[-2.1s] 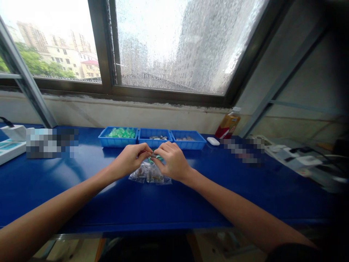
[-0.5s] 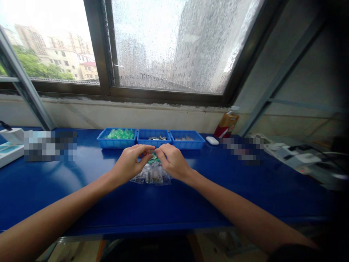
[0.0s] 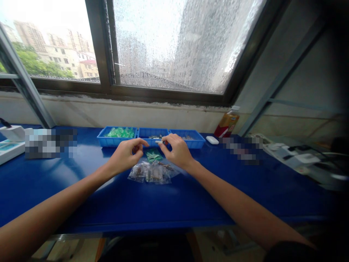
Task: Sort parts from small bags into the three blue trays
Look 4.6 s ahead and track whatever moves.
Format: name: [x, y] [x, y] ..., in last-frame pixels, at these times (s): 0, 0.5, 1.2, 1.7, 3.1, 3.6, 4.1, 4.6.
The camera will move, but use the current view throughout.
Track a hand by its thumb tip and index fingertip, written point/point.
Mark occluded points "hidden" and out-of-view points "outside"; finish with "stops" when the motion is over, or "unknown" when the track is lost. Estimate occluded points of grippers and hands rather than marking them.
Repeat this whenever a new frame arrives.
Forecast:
small clear bag of parts: hidden hidden [152, 154] [151, 155] [152, 155] [192, 130] hidden hidden
left hand: [141, 150]/[148, 148] [141, 158]/[150, 157] [147, 153]/[150, 148] [147, 150]/[152, 151] [150, 150]/[150, 147] [147, 158]/[146, 157] [146, 149]/[142, 151] [150, 145]/[151, 154]
right hand: [160, 144]/[161, 144] [159, 148]/[160, 145] [155, 152]/[156, 154] [159, 155]/[155, 159] [160, 157]/[151, 152] [188, 129]/[187, 126] [151, 157]/[151, 163] [158, 151]/[155, 149]

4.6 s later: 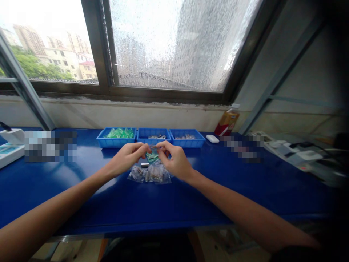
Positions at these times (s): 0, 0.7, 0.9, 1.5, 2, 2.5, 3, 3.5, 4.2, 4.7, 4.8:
small metal cylinder: [145, 165] [145, 165] [145, 165] [145, 165] [146, 165] [150, 160] [152, 153] [155, 152] [153, 154] [167, 136] hidden
left hand: [149, 145]/[151, 154] [153, 157]/[153, 157] [148, 144]/[152, 154] [149, 151]/[154, 151] [143, 162]/[143, 159] [147, 157]/[147, 160] [151, 159]/[152, 154] [151, 153]/[153, 151] [151, 155]/[154, 155] [148, 158]/[152, 155] [147, 161]/[153, 156]
right hand: [158, 151]/[154, 149] [155, 151]/[153, 154] [158, 152]/[152, 152] [156, 146]/[153, 158] [193, 128]/[194, 124] [152, 163]/[148, 154] [154, 154]/[154, 158] [155, 156]/[154, 155] [155, 158]/[155, 158] [168, 138]/[169, 137] [168, 137]/[170, 135]

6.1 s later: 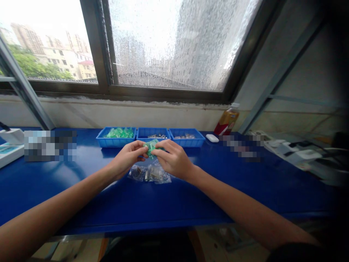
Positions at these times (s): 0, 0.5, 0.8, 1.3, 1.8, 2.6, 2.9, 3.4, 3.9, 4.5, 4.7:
bag of green plastic parts: [151, 148] [153, 145] [147, 148] [155, 145] [148, 146] [126, 132] [121, 129] [127, 132] [121, 133] stops
left hand: [150, 148]/[147, 149] [152, 156]/[153, 152] [145, 141]/[147, 148] [154, 161]/[156, 156] [148, 143]/[147, 144] unknown
right hand: [158, 153]/[151, 155] [157, 147]/[154, 152] [157, 153]/[148, 147] [160, 144]/[158, 151] [157, 153]/[148, 147] [155, 156]/[151, 152] [155, 158]/[152, 154] [159, 158]/[157, 152] [156, 161]/[153, 154] stops

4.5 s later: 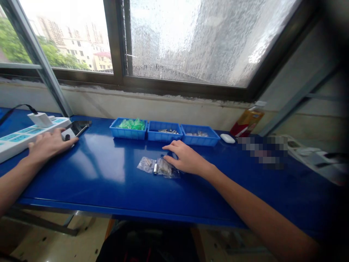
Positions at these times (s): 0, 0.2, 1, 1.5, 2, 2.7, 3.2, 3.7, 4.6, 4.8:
small clear bag of parts: [146, 164] [146, 164] [151, 156] [154, 153] [164, 143] [166, 146] stops
left hand: [78, 136]/[63, 130] [79, 136]/[62, 131] [154, 161]/[155, 152] [155, 156]/[157, 150] [161, 143]/[159, 143] [164, 143]/[163, 142] [165, 147]/[166, 147] unknown
right hand: [166, 157]/[163, 149] [166, 156]/[162, 149] [161, 165]/[163, 157] [162, 163]/[163, 156] [168, 141]/[164, 145] [170, 142]/[171, 147] [165, 149]/[165, 150] stops

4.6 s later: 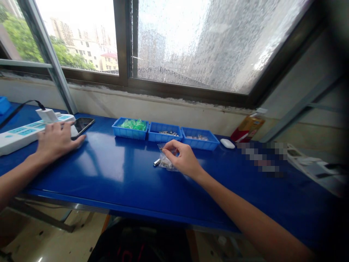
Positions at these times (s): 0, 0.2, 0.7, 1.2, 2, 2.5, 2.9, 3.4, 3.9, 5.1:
small metal cylinder: [157, 162] [157, 162] [157, 162] [157, 162] [157, 162] [158, 159] [157, 153] stops
small clear bag of parts: hidden hidden hidden hidden hidden [169, 156] [168, 144] stops
left hand: [90, 135]/[76, 125] [137, 139]/[139, 146] [162, 146]/[163, 146] [158, 135]/[164, 145] [161, 147]/[161, 147] [164, 153]/[161, 155] [162, 145]/[160, 145] [162, 139]/[163, 147] [164, 146]/[161, 146] [161, 143]/[161, 144]
right hand: [164, 150]/[164, 151] [165, 149]/[164, 150] [166, 146]/[166, 150] [169, 147]/[165, 147] [175, 142]/[173, 140] [184, 141]/[184, 143] [173, 141]/[171, 147] [173, 146]/[169, 147] [171, 145]/[171, 140] [175, 137]/[170, 145]

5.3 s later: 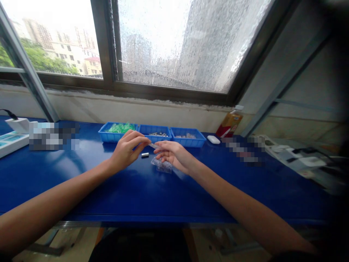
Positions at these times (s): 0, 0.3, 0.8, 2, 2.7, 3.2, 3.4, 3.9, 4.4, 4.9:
small metal cylinder: [145, 155] [145, 155] [147, 156] [153, 150] hidden hidden hidden hidden hidden hidden
small clear bag of parts: [154, 146] [177, 130] hidden hidden hidden hidden hidden hidden hidden hidden
small clear bag of parts: [156, 162] [156, 162] [156, 162] [156, 162] [157, 159] [154, 148] [153, 145] [154, 146] [158, 145] [178, 121]
left hand: [147, 143]/[150, 143] [152, 150]/[154, 151] [148, 155]/[145, 156] [150, 146]/[147, 156] [152, 162]/[158, 153] [152, 147]/[150, 148] [150, 144]/[150, 146] [150, 140]/[152, 152] [152, 151]/[155, 149] [162, 172]/[166, 164]
right hand: [159, 143]/[157, 145] [177, 134]/[178, 133] [160, 149]/[160, 143] [155, 154]/[153, 151] [156, 155]/[155, 149] [157, 148]/[157, 145] [156, 148]/[156, 140] [162, 146]/[159, 148] [157, 143]/[156, 150] [184, 124]/[180, 117]

